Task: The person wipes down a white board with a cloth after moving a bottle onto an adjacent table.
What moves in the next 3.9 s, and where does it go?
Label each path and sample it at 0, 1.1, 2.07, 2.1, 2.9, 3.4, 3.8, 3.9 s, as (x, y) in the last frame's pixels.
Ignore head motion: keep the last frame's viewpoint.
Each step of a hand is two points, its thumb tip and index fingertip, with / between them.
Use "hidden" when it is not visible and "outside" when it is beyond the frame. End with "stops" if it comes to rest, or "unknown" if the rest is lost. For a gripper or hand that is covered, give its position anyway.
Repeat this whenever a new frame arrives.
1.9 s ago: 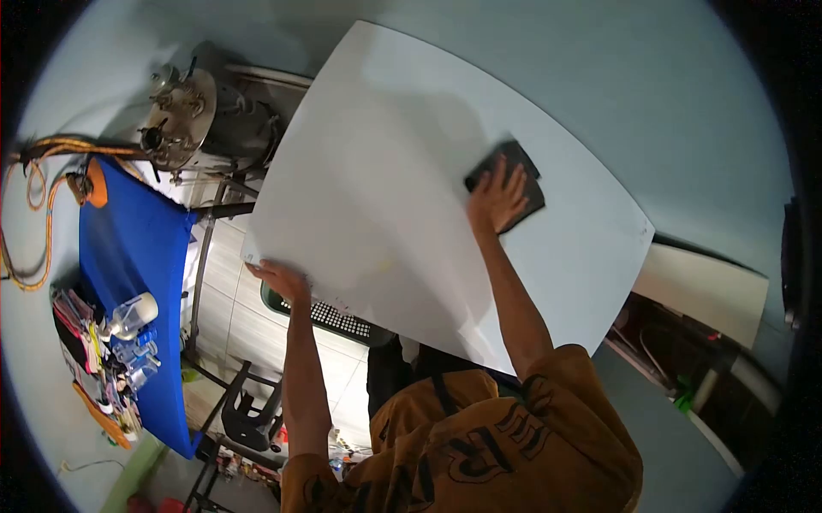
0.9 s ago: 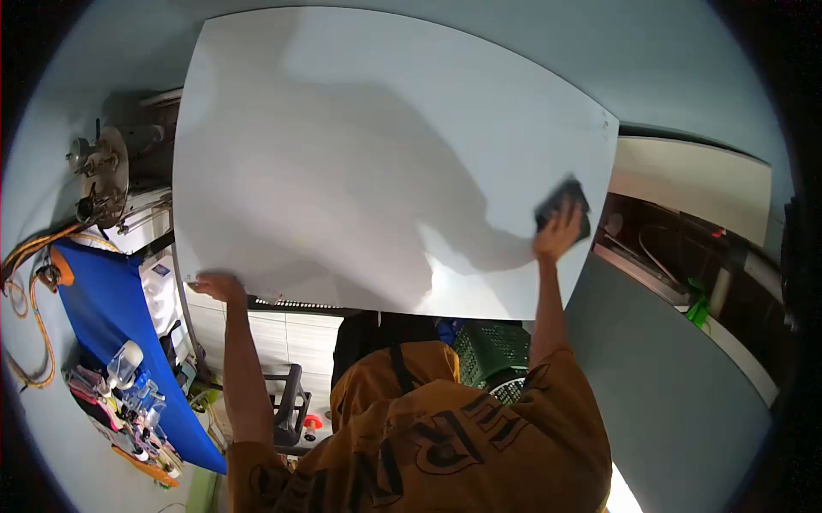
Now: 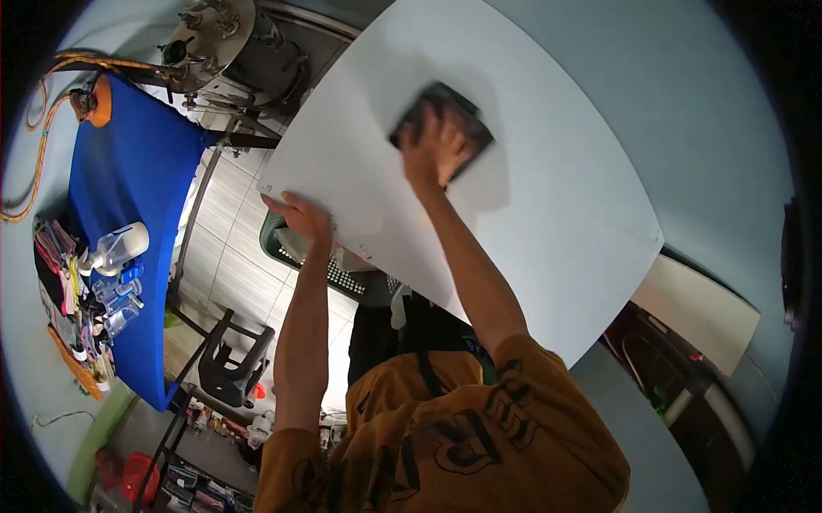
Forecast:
dark grey folded cloth: (442, 131) (574, 339) (357, 171) (369, 179) (564, 355) (399, 263) (349, 190) (422, 203)
left hand: (287, 192)/(264, 194) (288, 191)/(263, 192) (283, 195)/(264, 196) (284, 195)/(264, 196) (285, 233)/(270, 223) (326, 365)/(329, 364) (327, 352)/(330, 344) (327, 348)/(329, 340)
right hand: (412, 130)/(431, 109) (575, 326)/(587, 327) (346, 190)/(330, 178) (363, 198)/(346, 187) (562, 339)/(574, 342) (378, 275)/(372, 252) (352, 205)/(327, 194) (417, 219)/(402, 203)

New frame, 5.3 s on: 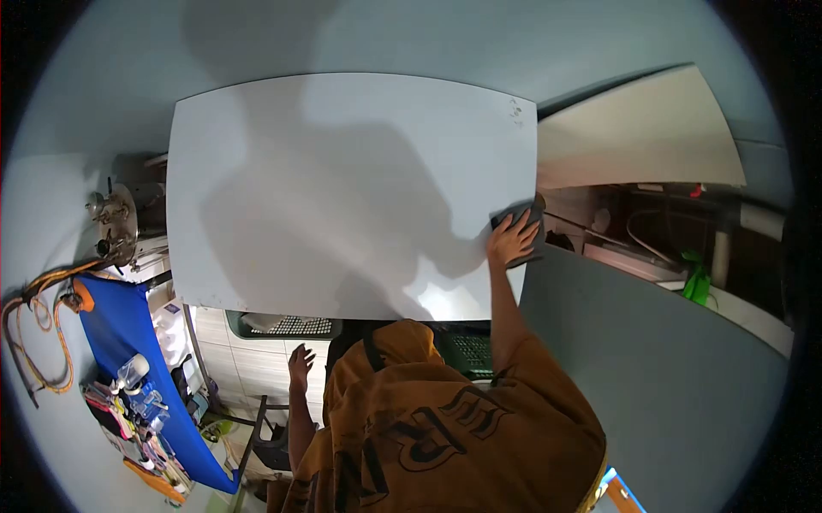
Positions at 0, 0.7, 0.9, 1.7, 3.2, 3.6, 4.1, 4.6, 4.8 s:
dark grey folded cloth: (518, 233) (525, 119) (525, 121) (392, 97) (481, 104) (524, 119) (511, 273) (478, 305) (428, 294)
left hand: (300, 347)/(303, 343) (302, 357)/(304, 354) (301, 350)/(302, 347) (249, 254)/(243, 260) (252, 245)/(246, 260) (254, 252)/(245, 260) (251, 258)/(244, 262) (261, 348)/(253, 348) (281, 386)/(277, 390)
right hand: (509, 215)/(529, 212) (514, 115)/(525, 102) (512, 113)/(522, 99) (374, 101)/(376, 81) (461, 105)/(471, 90) (513, 114)/(531, 108) (511, 265)/(527, 257) (466, 288)/(484, 285) (415, 289)/(430, 282)

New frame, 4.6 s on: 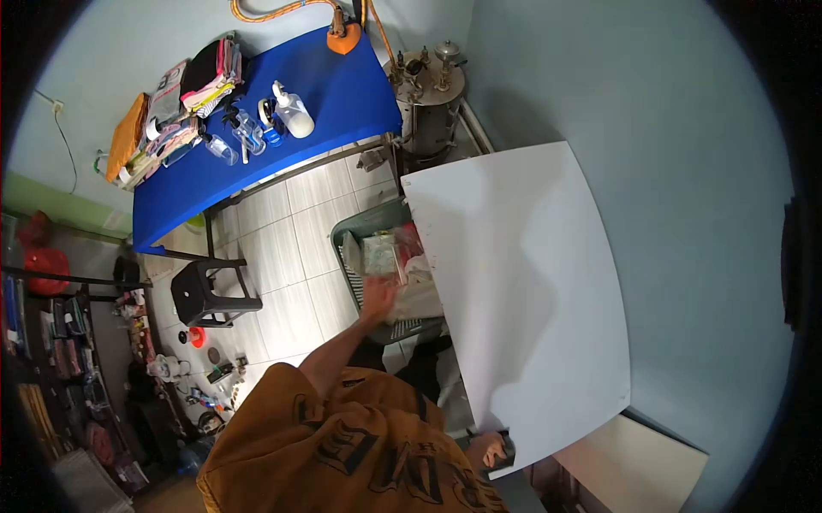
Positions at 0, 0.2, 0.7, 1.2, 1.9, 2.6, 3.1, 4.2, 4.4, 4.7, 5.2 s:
dark grey folded cloth: (496, 450) (494, 414) (435, 277) (428, 180) (418, 261) (458, 293) (441, 257) (447, 266) (431, 224) (419, 189) (414, 192)
left hand: (394, 290)/(387, 280) (329, 310)/(321, 305) (310, 310)/(304, 309) (312, 339)/(305, 341) (366, 261)/(361, 252) (318, 347)/(313, 354) (333, 309)/(329, 311) (308, 317)/(309, 318) (303, 322)/(305, 326) (303, 309)/(305, 312) (309, 307)/(312, 311)
right hand: (505, 436)/(515, 446) (492, 402)/(505, 411) (421, 277)/(439, 265) (411, 185)/(412, 167) (423, 252)/(417, 246) (434, 299)/(443, 276) (425, 267)/(424, 246) (426, 278)/(432, 258) (413, 235)/(416, 214) (404, 202)/(404, 179) (403, 204)/(399, 183)

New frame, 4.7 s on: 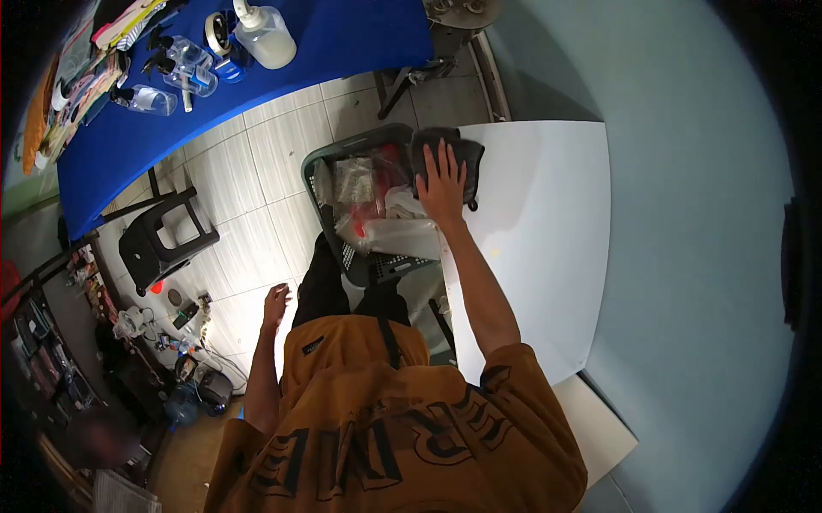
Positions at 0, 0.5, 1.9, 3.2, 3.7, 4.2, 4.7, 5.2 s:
dark grey folded cloth: (447, 164) (440, 165) (481, 403) (496, 410) (497, 415) (562, 399) (590, 374) (592, 341)
left hand: (286, 287)/(286, 284) (293, 282)/(294, 281) (354, 281)/(352, 276) (343, 299)/(341, 293) (448, 311)/(438, 303) (457, 312)/(443, 304) (452, 310)/(439, 304) (457, 309)/(442, 295)
right hand: (424, 176)/(429, 148) (423, 179)/(422, 153) (461, 404)/(472, 397) (481, 394)/(495, 393) (494, 412)/(497, 418) (553, 386)/(560, 389) (587, 361)/(588, 365) (576, 305)/(583, 301)

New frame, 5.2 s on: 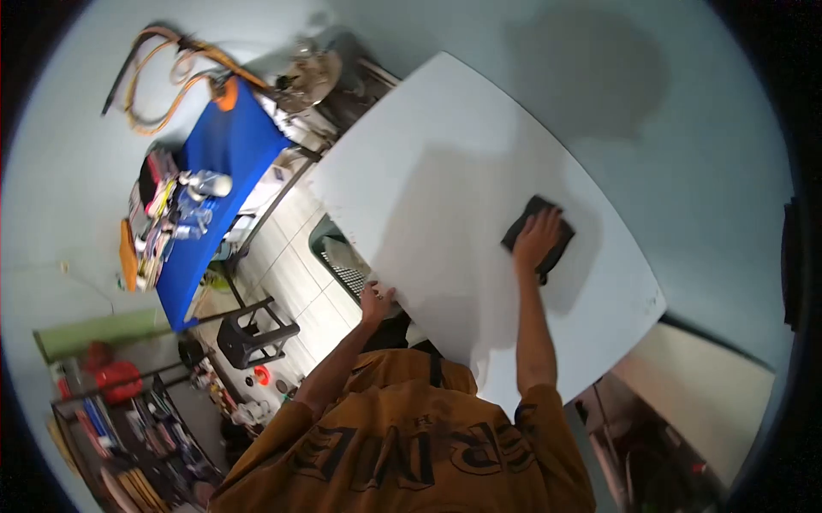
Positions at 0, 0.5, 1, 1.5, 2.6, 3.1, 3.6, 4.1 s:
dark grey folded cloth: (538, 237) (394, 264) (318, 272) (305, 250) (503, 103) stops
white translucent spray bottle: (211, 183) (211, 183) (211, 183) (211, 183) (211, 183) (211, 183) (194, 184) (427, 132)
left hand: (393, 288)/(379, 282) (346, 259)/(349, 248) (299, 276)/(305, 257) (294, 252)/(299, 235) (298, 302)/(297, 301) (280, 269)/(284, 267) (274, 302)/(279, 301) (291, 293)/(297, 294)
right hand: (534, 219)/(547, 209) (380, 266)/(383, 247) (323, 253)/(314, 253) (309, 254)/(317, 236) (489, 109)/(497, 97) (271, 201)/(271, 184) (201, 196)/(201, 172) (422, 142)/(458, 129)

